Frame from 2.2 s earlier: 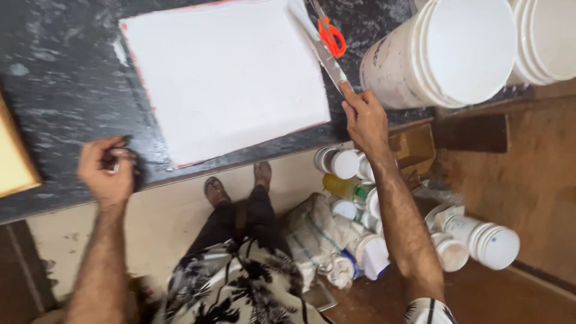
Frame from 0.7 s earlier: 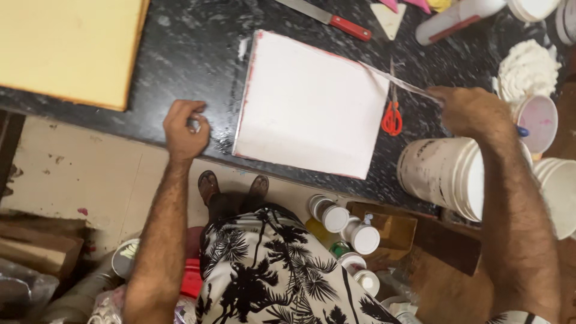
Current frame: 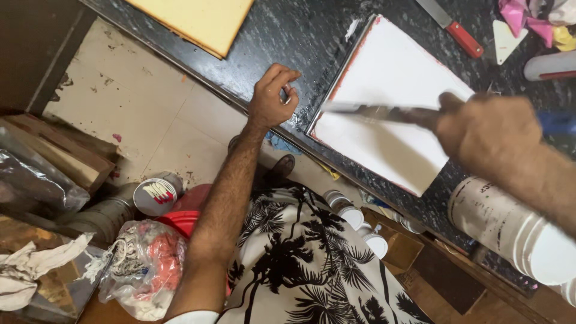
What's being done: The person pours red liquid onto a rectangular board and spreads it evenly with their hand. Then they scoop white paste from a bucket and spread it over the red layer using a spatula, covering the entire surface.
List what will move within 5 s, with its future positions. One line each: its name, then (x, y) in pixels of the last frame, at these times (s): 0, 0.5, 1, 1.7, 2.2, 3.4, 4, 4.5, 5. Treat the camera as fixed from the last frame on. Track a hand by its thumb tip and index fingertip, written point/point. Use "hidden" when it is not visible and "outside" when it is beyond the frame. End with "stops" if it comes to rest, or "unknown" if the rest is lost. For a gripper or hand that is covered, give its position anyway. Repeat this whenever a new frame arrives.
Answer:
blue-handled icing spatula: (423, 117) (393, 97) (439, 243) (568, 310) outside outside outside outside (452, 304)
white bucket with black lettering: (513, 227) (513, 227) (513, 227) (513, 227) (513, 227) (513, 227) (513, 227) (516, 252) (544, 287)
left hand: (292, 89)/(298, 74) (289, 89)/(298, 71) (359, 96)/(377, 46) (498, 320)/(557, 278) (502, 308)/(567, 279) (540, 294)/(552, 288) (514, 270)/(569, 279) (560, 260)/(556, 237) (551, 323)/(551, 301)
right hand: (442, 119)/(424, 104) (422, 146)/(412, 119) (409, 264)/(421, 252) (532, 311)/(562, 313) outside outside outside outside (449, 316)/(463, 304)

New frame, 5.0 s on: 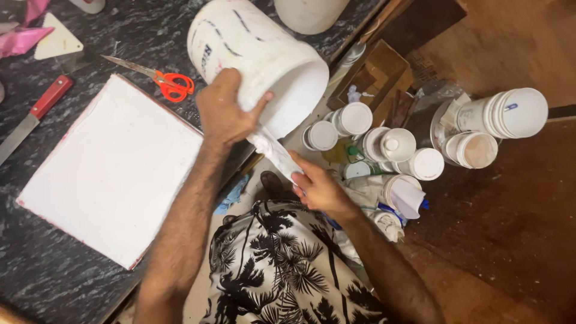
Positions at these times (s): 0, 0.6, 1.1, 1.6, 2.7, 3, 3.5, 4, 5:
blue-handled icing spatula: (286, 164) (311, 194) (272, 181) (127, 170) (82, 173) (41, 215) (74, 175) (137, 151) (27, 241)
white bucket with black lettering: (256, 65) (249, 73) (232, 57) (211, 38) stops
left hand: (271, 91)/(238, 89) (246, 93)/(214, 98) (193, 76)/(182, 80) (159, 219)/(160, 209) (118, 283)/(84, 286) (122, 277)/(90, 279) (124, 275)/(90, 277) (116, 278)/(81, 283) (117, 273)/(83, 276)
right hand: (299, 171)/(296, 146) (341, 225)/(323, 203) (310, 198)/(298, 179) (206, 174)/(197, 150) (156, 161)/(150, 146) (130, 197)/(109, 181) (160, 166)/(145, 153) (204, 137)/(185, 133) (123, 200)/(102, 198)

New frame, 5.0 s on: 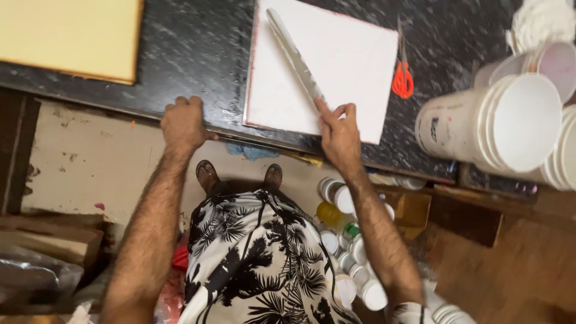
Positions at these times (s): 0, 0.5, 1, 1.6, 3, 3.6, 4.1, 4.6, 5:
blue-handled icing spatula: (311, 86) (315, 94) (316, 102) (329, 35) (539, 151) stops
yellow sponge cake sheet: (65, 36) (65, 36) (65, 36) (65, 36) (65, 36) (65, 36) (65, 36) outside outside
white frosted rectangular slab: (320, 70) (320, 70) (320, 70) (320, 70) (314, 84) (307, 81) stops
left hand: (217, 139)/(196, 108) (215, 139)/(197, 112) (215, 138)/(199, 109) (217, 142)/(202, 111) (224, 127)/(220, 111) (215, 132)/(202, 121) (7, 49)/outside outside outside
right hand: (322, 123)/(318, 104) (335, 118)/(324, 101) (342, 130)/(327, 113) (344, 57)/(330, 41) (398, 136)/(403, 124) (394, 143)/(405, 131) (207, 83)/(212, 74) (92, 38)/(113, 39) (97, 39)/(118, 29)

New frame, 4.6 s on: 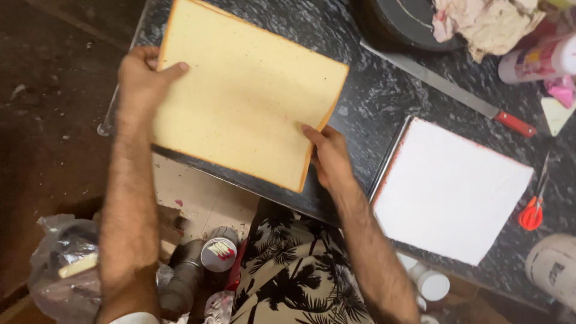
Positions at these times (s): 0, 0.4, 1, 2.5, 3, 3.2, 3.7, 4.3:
yellow sponge cake sheet: (245, 95) (272, 104) (461, 236) (447, 214) (440, 217) (433, 209) (421, 192) (421, 192)
left hand: (184, 72)/(166, 60) (191, 87)/(199, 60) (389, 223)/(394, 188) (390, 249)/(382, 216) (389, 246)/(382, 215) (422, 252)/(423, 222) (466, 261)/(471, 223) (484, 215)/(490, 181)
right hand: (303, 130)/(307, 123) (314, 139)/(316, 118) (484, 276)/(487, 252) (477, 272)/(491, 259) (474, 274)/(486, 265) (468, 277)/(481, 266) (439, 281)/(463, 263) (464, 221)/(477, 202)

